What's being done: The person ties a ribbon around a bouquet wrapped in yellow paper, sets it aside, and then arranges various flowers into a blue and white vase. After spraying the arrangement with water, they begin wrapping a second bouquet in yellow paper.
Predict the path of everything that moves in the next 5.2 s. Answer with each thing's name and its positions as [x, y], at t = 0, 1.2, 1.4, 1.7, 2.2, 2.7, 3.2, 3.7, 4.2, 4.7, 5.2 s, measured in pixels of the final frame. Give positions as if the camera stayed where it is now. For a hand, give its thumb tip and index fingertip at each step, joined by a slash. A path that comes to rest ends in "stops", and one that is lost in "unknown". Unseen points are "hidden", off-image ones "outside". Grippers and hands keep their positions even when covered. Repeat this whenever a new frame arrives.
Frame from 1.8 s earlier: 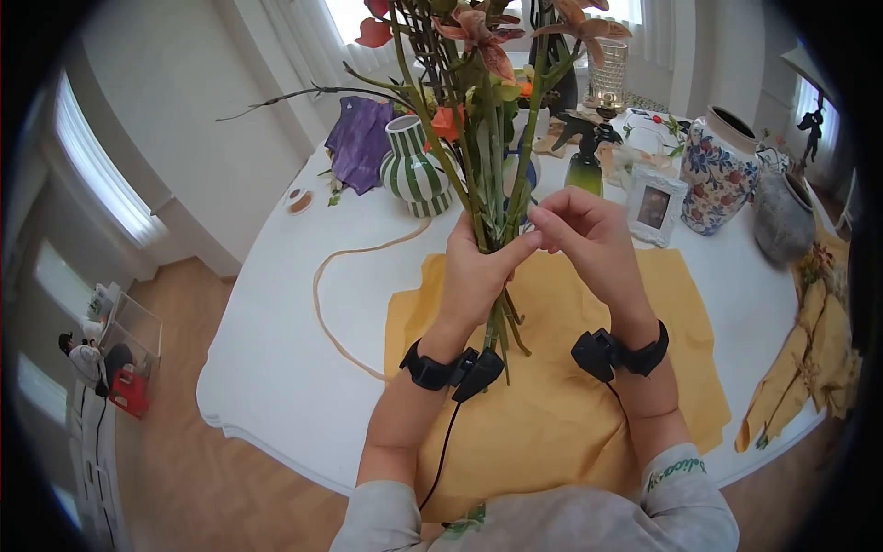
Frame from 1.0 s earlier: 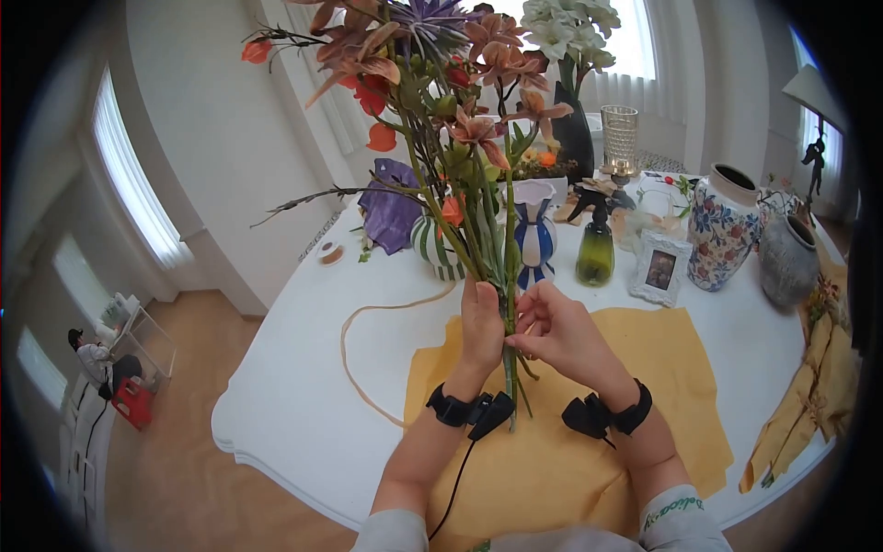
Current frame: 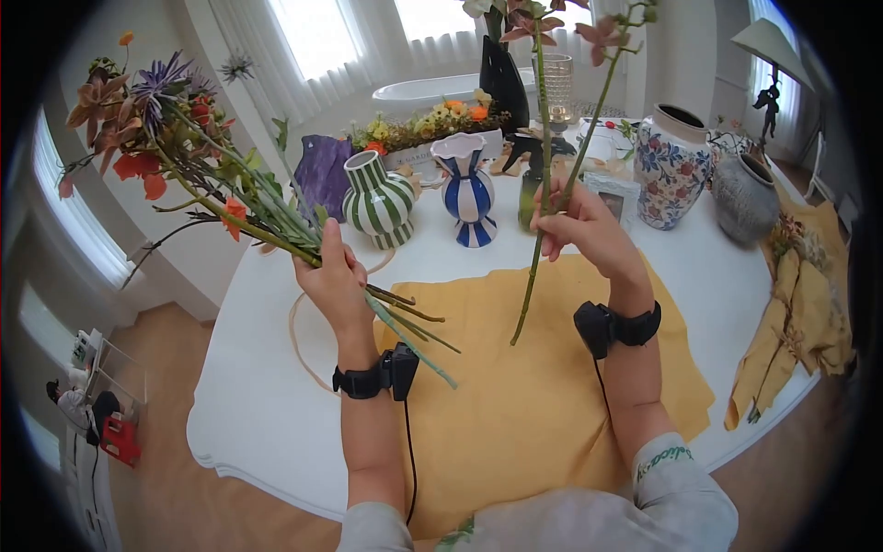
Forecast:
bunch of mixed flowers with yellow and white blooms: [255, 200] [280, 189] [275, 189] [272, 193] [268, 196] [271, 197] [282, 195] [314, 196] [353, 188] [377, 173] [382, 180]
forked brown-pink orchid stem: [555, 145] [457, 98] [456, 100] [451, 98] [454, 97] [450, 112] [452, 112] [430, 103] stops
large brown orchid stem: [193, 190] [221, 163] [216, 165] [212, 171] [208, 175] [208, 183] [217, 179] [230, 198] [250, 197] [288, 149] [277, 156]
dark branch with orange-red lantern flowers: [179, 186] [210, 169] [205, 171] [202, 175] [198, 182] [198, 187] [208, 183] [224, 200] [249, 193] [287, 145] [282, 147]
purple spiky flower stem: [248, 179] [289, 168] [285, 170] [278, 170] [275, 176] [276, 181] [286, 177] [311, 174] [358, 179] [442, 140] [435, 151]
left hand: [330, 221]/[329, 235] [355, 219]/[351, 225] [347, 218]/[345, 230] [345, 221]/[343, 227] [341, 220]/[340, 229] [340, 220]/[340, 231] [350, 221]/[352, 230] [379, 228]/[390, 224] [378, 255]/[437, 251] [395, 242]/[438, 238] [437, 248]/[440, 253]
right hand: [544, 216]/[538, 200] [455, 123]/[456, 127] [457, 135]/[457, 139] [454, 138]/[453, 138] [451, 151]/[461, 131] [439, 153]/[461, 142] [442, 151]/[463, 140] [416, 207]/[414, 199] [419, 251]/[410, 242] [442, 233]/[440, 232] [447, 236]/[443, 217]

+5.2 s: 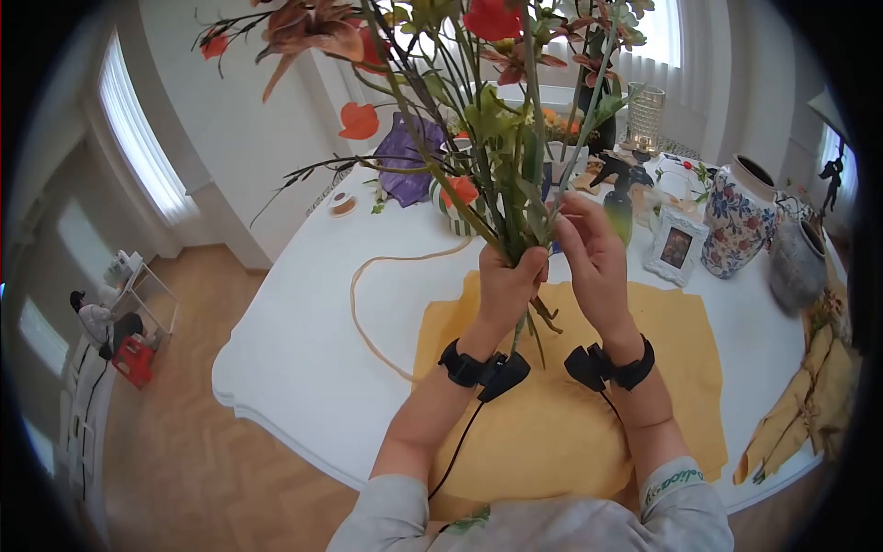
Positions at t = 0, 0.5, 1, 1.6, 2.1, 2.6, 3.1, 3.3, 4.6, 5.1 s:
bunch of mixed flowers with yellow and white blooms: [504, 166] [415, 149] [395, 140] [446, 166] [413, 162] [371, 167] [388, 169] [389, 164] [400, 165] [471, 173]
large brown orchid stem: [407, 117] [437, 83] [517, 56] [547, 101] [663, 132] [698, 68] [622, 62] [608, 77] [583, 91] [573, 75]
dark branch with orange-red lantern flowers: [414, 110] [336, 100] [426, 80] [270, 239] [352, 109] [287, 140] [307, 130] [302, 129] [298, 138] [313, 184]
purple spiky flower stem: [559, 152] [427, 118] [418, 117] [422, 139] [426, 155] [394, 161] [409, 151] [411, 148] [432, 143] [518, 149]
left hand: [541, 239]/[540, 245] [511, 225]/[479, 198] [478, 212]/[463, 185] [510, 221]/[479, 173] [462, 209]/[468, 211] [432, 205]/[409, 180] [445, 205]/[431, 188] [447, 204]/[443, 195] [465, 204]/[444, 171] [516, 243]/[518, 200]
right hand: [557, 229]/[555, 212] [476, 222]/[484, 210] [503, 190]/[493, 196] [532, 179]/[526, 193] [639, 167]/[623, 171] [681, 74]/[669, 74] [602, 87]/[597, 92] [590, 108]/[585, 109] [568, 131]/[570, 132] [527, 234]/[514, 214]

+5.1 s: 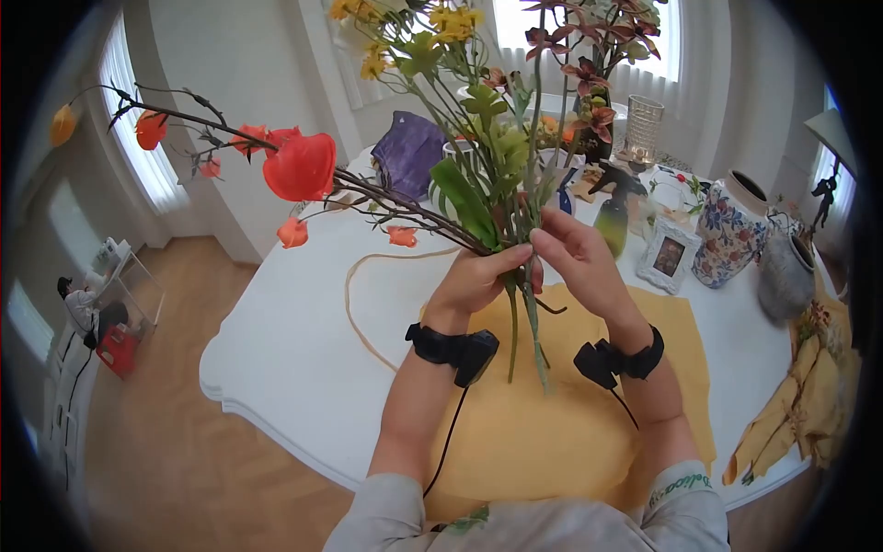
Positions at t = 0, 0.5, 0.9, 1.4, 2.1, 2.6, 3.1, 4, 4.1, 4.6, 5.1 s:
bunch of mixed flowers with yellow and white blooms: [483, 172] [518, 186] [493, 180] [430, 183] [577, 206] [709, 207] [775, 214] stops
dark branch with orange-red lantern flowers: [324, 172] [380, 168] [379, 128] [348, 140] [430, 120] [457, 116] [371, 98] [454, 50] [467, 49] [471, 77] [494, 78]
purple spiky flower stem: [531, 152] [593, 182] [628, 169] [527, 161] [587, 186] [741, 228] [797, 244] stops
left hand: [525, 242]/[526, 201] [566, 267]/[556, 200] [539, 235]/[541, 200] [484, 208]/[493, 206] [542, 267]/[586, 281] [489, 206]/[515, 218] [406, 149]/[436, 154] [497, 80]/[501, 79] [513, 88]/[517, 88] [534, 140]/[537, 141] [539, 148]/[540, 149]
right hand: [538, 234]/[524, 214] [577, 252]/[561, 244] [610, 250]/[589, 237] [570, 262]/[547, 251] [570, 270]/[569, 252] [695, 241]/[685, 231] [759, 236]/[749, 226] [760, 237]/[758, 233] stops

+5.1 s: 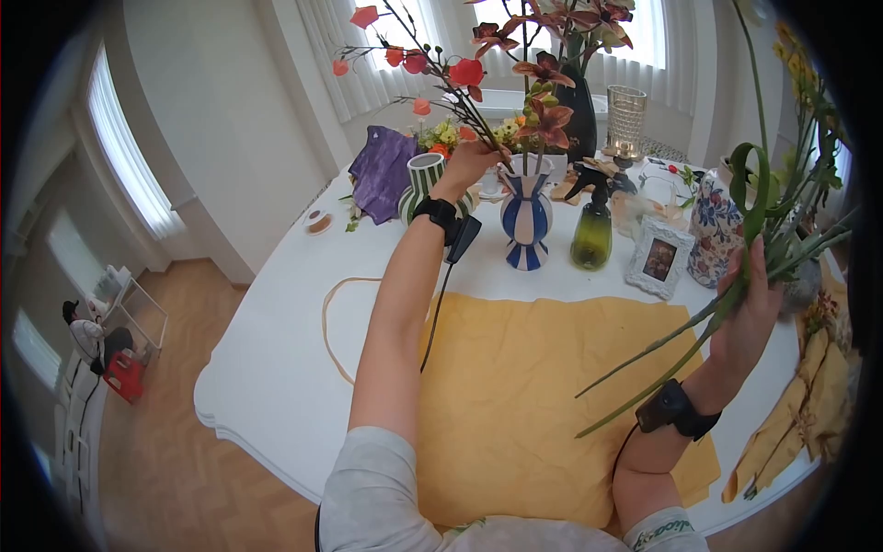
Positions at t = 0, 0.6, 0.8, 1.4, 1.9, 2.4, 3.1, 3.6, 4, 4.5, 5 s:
dark branch with orange-red lantern flowers: [448, 86] [441, 80] [434, 63] [406, 90] [414, 90] [403, 103] [417, 86] [445, 71] [431, 76] [427, 80] [439, 71]
left hand: [503, 155]/[506, 156] [506, 134]/[507, 148] [496, 119]/[499, 132] [477, 117]/[486, 129] [467, 112]/[485, 129] [442, 107]/[494, 139] [459, 104]/[493, 131] [497, 123]/[500, 122] [483, 107]/[492, 119] [466, 90]/[492, 108] [455, 79]/[473, 88]

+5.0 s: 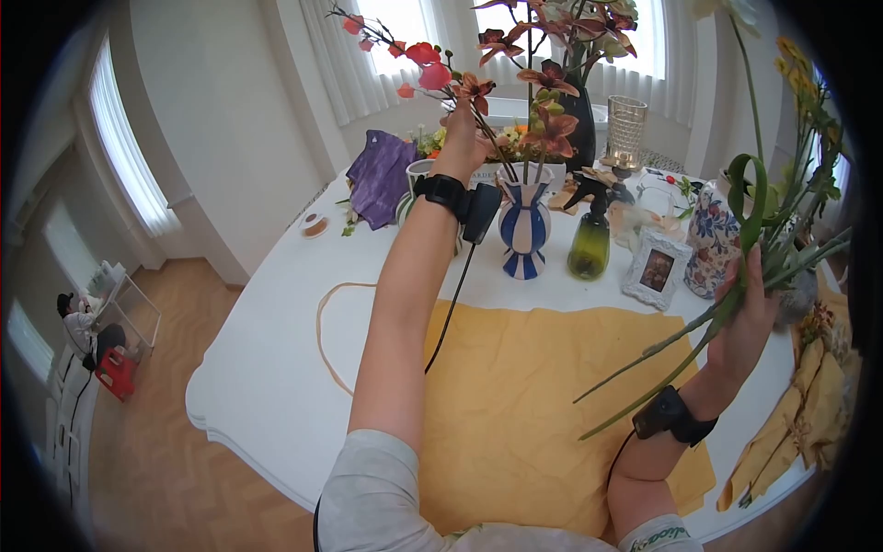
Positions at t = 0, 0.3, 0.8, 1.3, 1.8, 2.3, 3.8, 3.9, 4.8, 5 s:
bunch of mixed flowers with yellow and white blooms: [766, 221] [768, 223] [767, 221] [769, 222] [769, 223] [768, 222] [731, 238] [734, 246] [719, 316] [722, 304]
dark branch with orange-red lantern flowers: [441, 76] [447, 76] [476, 72] [512, 73] [481, 76] [495, 78] [476, 85] stops
purple spiky flower stem: [800, 255] [802, 256] [801, 254] [803, 254] [803, 257] [803, 254] [823, 260] [827, 267] [767, 287] [764, 269]
left hand: [458, 85]/[475, 94] [473, 95]/[488, 104] [510, 129]/[508, 127] [498, 123]/[514, 129] [454, 101]/[495, 127] [453, 103]/[498, 134] [606, 380]/[617, 333] [606, 382]/[615, 337] [613, 395]/[615, 366] [621, 388]/[608, 360]
right hand: [755, 250]/[753, 244] [756, 250]/[755, 242] [753, 250]/[753, 243] [756, 249]/[754, 241] [757, 250]/[753, 240] [754, 250]/[754, 240] [693, 287]/[673, 267] [694, 293]/[667, 270] [667, 363]/[640, 312] [655, 348]/[642, 312]

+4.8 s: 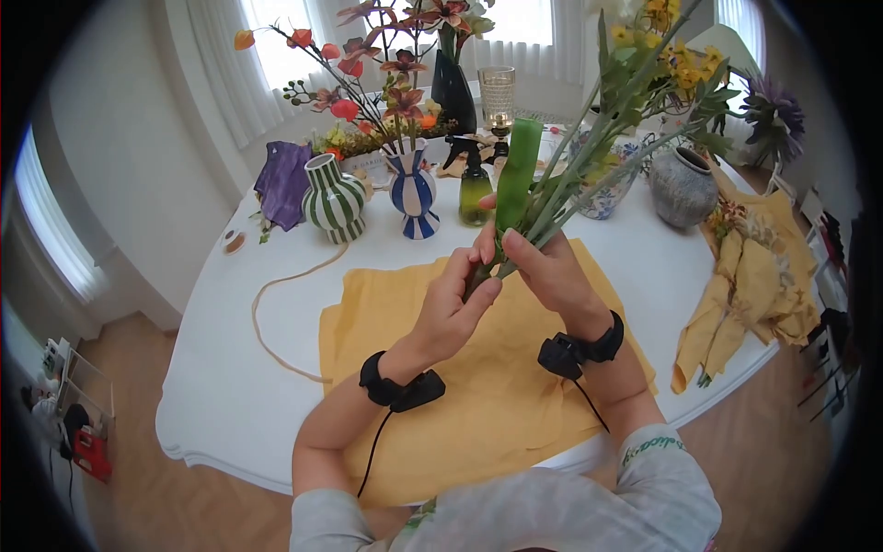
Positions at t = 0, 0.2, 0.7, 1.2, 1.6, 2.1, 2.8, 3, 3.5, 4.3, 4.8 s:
bunch of mixed flowers with yellow and white blooms: [545, 186] [553, 182] [537, 172] [561, 170] [608, 154] [611, 155] [621, 147] [616, 148] [609, 147] stops
purple spiky flower stem: [593, 159] [588, 148] [563, 150] [383, 122] [266, 162] [129, 231] [236, 104] [249, 116] [263, 127] [246, 157] [203, 136]
left hand: [494, 281]/[489, 260] [498, 274]/[478, 254] [484, 259]/[484, 246] [430, 232]/[432, 229] [329, 260]/[331, 256] [217, 218]/[220, 218] [282, 136]/[280, 139] [298, 149]/[295, 152] [311, 159]/[306, 160] [319, 164]/[308, 163] [272, 131]/[274, 140]
right hand: [508, 227]/[482, 203] [499, 223]/[492, 209] [486, 230]/[495, 207] [541, 187]/[527, 189] [588, 173]/[573, 168] [590, 174]/[576, 168] [603, 169]/[589, 161] [599, 169]/[586, 161] [594, 169]/[582, 162] stops

